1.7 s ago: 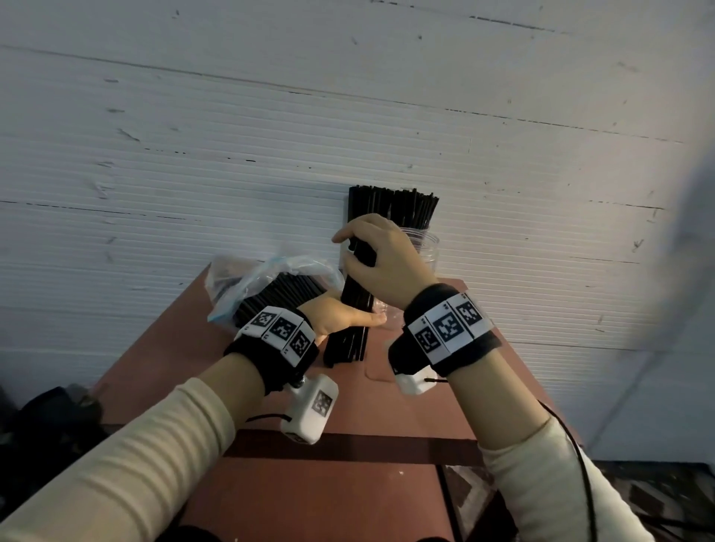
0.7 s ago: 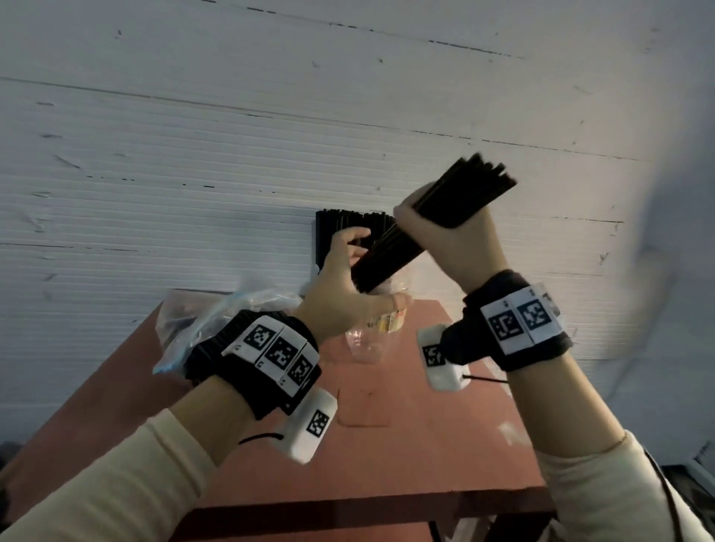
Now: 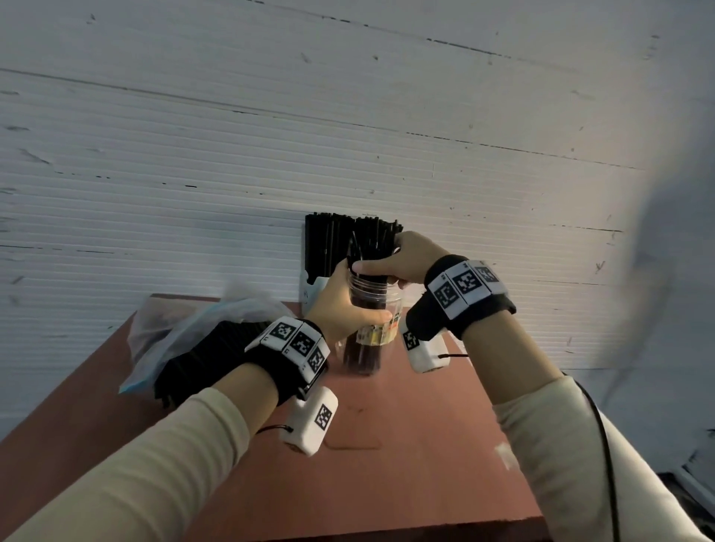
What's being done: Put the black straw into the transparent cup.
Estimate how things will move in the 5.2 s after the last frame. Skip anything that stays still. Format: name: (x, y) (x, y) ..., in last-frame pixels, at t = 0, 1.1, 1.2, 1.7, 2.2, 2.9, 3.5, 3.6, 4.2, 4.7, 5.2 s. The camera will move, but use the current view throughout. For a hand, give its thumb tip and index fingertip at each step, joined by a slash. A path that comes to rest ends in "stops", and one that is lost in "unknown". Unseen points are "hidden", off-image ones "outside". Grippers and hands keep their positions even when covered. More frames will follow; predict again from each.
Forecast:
bundle of black straws: (370, 300) (323, 331) (323, 331) (323, 331) (323, 331) (323, 331) (323, 331) (323, 331) (323, 331) hidden hidden
bundle of black straws: hidden hidden hidden (216, 353) (256, 347) (314, 323) (299, 337) (298, 329) (440, 215) (385, 269) (373, 285)
left hand: (387, 315)/(368, 270) (186, 338)/(226, 316) (189, 332)/(227, 306) (179, 332)/(215, 303) (243, 364)/(258, 314) (346, 328)/(328, 354) (332, 334)/(322, 372) (334, 330)/(321, 362) (411, 306)/(345, 231) (392, 311)/(362, 264) (401, 314)/(354, 255)
right hand: (352, 262)/(378, 260) (212, 364)/(212, 349) (214, 361)/(211, 348) (226, 368)/(213, 364) (282, 367)/(258, 363) (313, 255)/(301, 230) (274, 290)/(306, 229) (279, 299)/(327, 223) (422, 204)/(424, 209) (371, 258)/(382, 262) (367, 232)/(366, 219)

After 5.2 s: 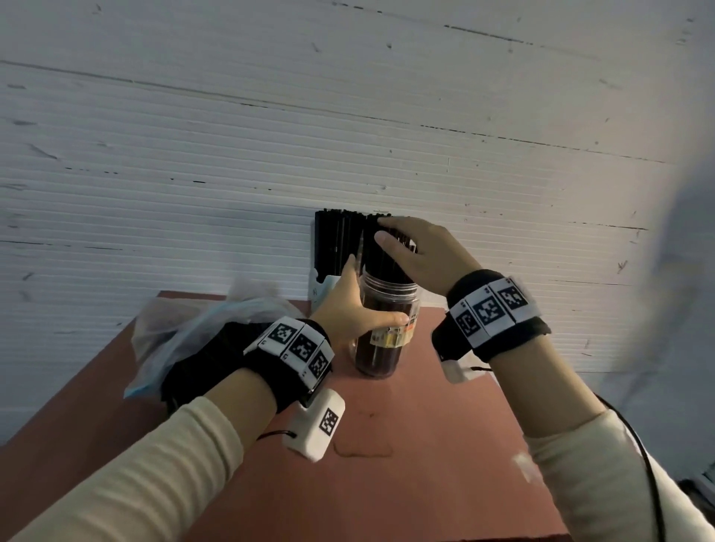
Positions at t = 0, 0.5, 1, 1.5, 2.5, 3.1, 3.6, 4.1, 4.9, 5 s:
bundle of black straws: hidden hidden hidden (218, 357) (324, 321) (324, 365) (344, 396) (465, 200) (398, 263) (398, 272)
left hand: (415, 316)/(365, 253) (240, 311)/(256, 300) (196, 337)/(227, 318) (174, 334)/(220, 313) (349, 331)/(336, 336) (373, 369)/(357, 380) (386, 430)/(370, 437) (426, 310)/(357, 231) (411, 313)/(380, 266) (412, 313)/(379, 266)
right hand: (380, 230)/(378, 216) (264, 323)/(264, 330) (195, 373)/(204, 359) (225, 356)/(210, 339) (342, 291)/(330, 256) (301, 319)/(291, 283) (317, 374)/(321, 371) (450, 174)/(458, 172) (384, 228)/(394, 226) (393, 221)/(405, 196)

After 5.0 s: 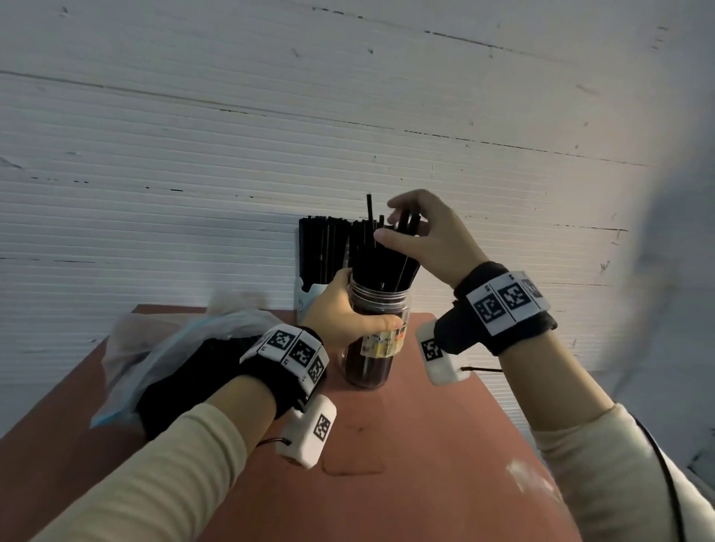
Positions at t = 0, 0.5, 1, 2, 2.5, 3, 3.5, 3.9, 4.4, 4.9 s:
bundle of black straws: (384, 279) (378, 289) (377, 301) hidden hidden hidden hidden hidden hidden hidden
bundle of black straws: hidden hidden hidden hidden (202, 377) (222, 364) (306, 370) (317, 351) (314, 362) (353, 375)
left hand: (400, 322)/(366, 274) (400, 320)/(367, 274) (404, 320)/(371, 277) (169, 355)/(203, 334) (164, 353)/(201, 327) (169, 361)/(201, 325) (306, 370)/(298, 358) (367, 350)/(349, 365) (359, 378)/(341, 395) (384, 420)/(366, 428)
right hand: (378, 228)/(390, 202) (369, 237)/(361, 194) (370, 260)/(360, 226) (184, 407)/(185, 379) (207, 386)/(186, 370) (237, 383)/(203, 371) (313, 404)/(269, 371) (309, 285)/(301, 244) (295, 314)/(291, 272) (315, 379)/(316, 369)

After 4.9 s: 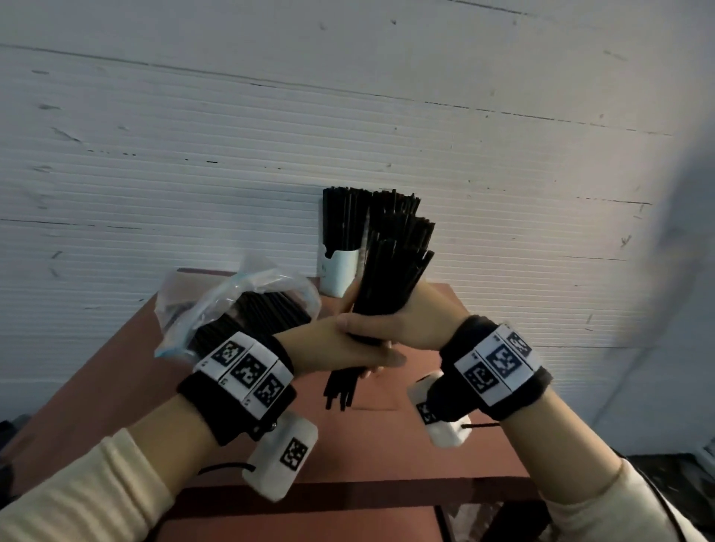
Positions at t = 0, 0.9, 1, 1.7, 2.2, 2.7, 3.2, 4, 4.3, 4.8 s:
bundle of black straws: (372, 318) (423, 197) (413, 213) (396, 256) hidden hidden hidden hidden hidden hidden
bundle of black straws: hidden hidden hidden hidden hidden hidden (252, 322) (256, 313) (262, 306) (322, 329)
left hand: (398, 358)/(383, 363) (413, 280)/(395, 240) (414, 279)/(395, 240) (413, 278)/(393, 245) (311, 269)/(316, 248) (214, 326)/(263, 300) (209, 305)/(251, 280) (200, 308)/(240, 279) (200, 313)/(240, 279) (311, 351)/(329, 308)
right hand: (340, 319)/(341, 312) (396, 194)/(415, 198) (384, 203)/(401, 211) (387, 222)/(380, 200) (343, 241)/(335, 237) (258, 324)/(262, 312) (248, 334)/(247, 317) (262, 330)/(249, 320) (271, 327)/(252, 317) (324, 353)/(300, 337)

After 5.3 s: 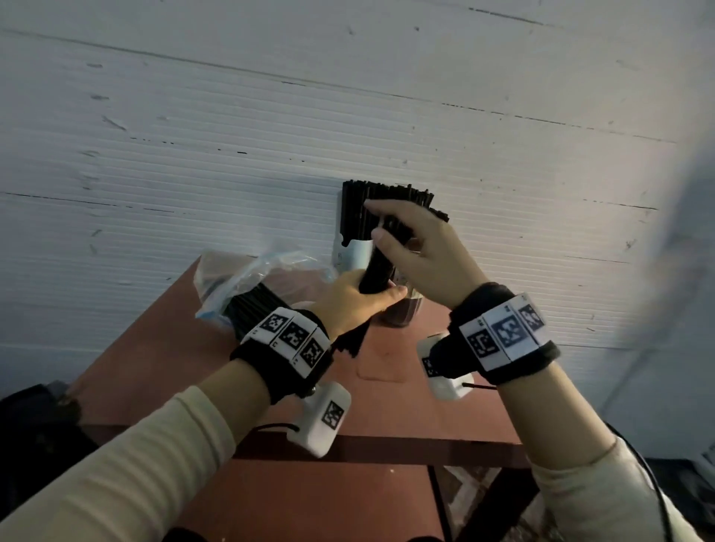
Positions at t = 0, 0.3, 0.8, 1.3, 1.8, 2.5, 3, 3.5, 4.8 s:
bundle of black straws: (373, 279) (368, 289) (367, 292) (454, 212) (463, 175) (427, 219) (420, 237) (414, 245) hidden
left hand: (404, 287)/(393, 296) (405, 289)/(392, 296) (403, 301)/(398, 310) (439, 270)/(398, 217) (422, 263)/(409, 227) (418, 263)/(412, 230) (422, 261)/(411, 229) (422, 262)/(410, 229) (249, 291)/(276, 274)
right hand: (377, 228)/(367, 202) (357, 239)/(352, 214) (351, 275)/(388, 201) (427, 200)/(432, 206) (460, 148)/(464, 151) (417, 194)/(424, 178) (429, 188)/(420, 175) (412, 210)/(402, 188) (252, 316)/(265, 304)

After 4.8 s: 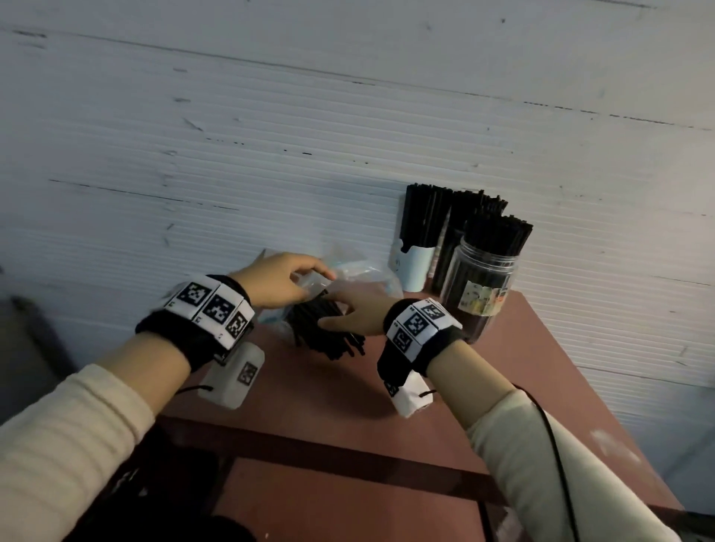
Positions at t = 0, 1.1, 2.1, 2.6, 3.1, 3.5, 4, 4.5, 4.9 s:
bundle of black straws: hidden (329, 295) (443, 293) (435, 306) (429, 302) (427, 294) (540, 228) (556, 179) (535, 194)
left hand: (312, 295)/(339, 280) (293, 286)/(329, 268) (449, 297)/(440, 298) (467, 316)/(461, 315) (461, 322)/(449, 331) (462, 308)/(452, 324) (527, 301)/(491, 235) (512, 278)/(486, 226) (504, 280)/(495, 237)
right hand: (313, 320)/(325, 308) (342, 312)/(320, 297) (455, 291)/(442, 263) (431, 257)/(420, 240) (426, 257)/(420, 231) (428, 264)/(476, 191) (507, 213)/(515, 223) (555, 145)/(558, 161) (522, 172)/(531, 188)

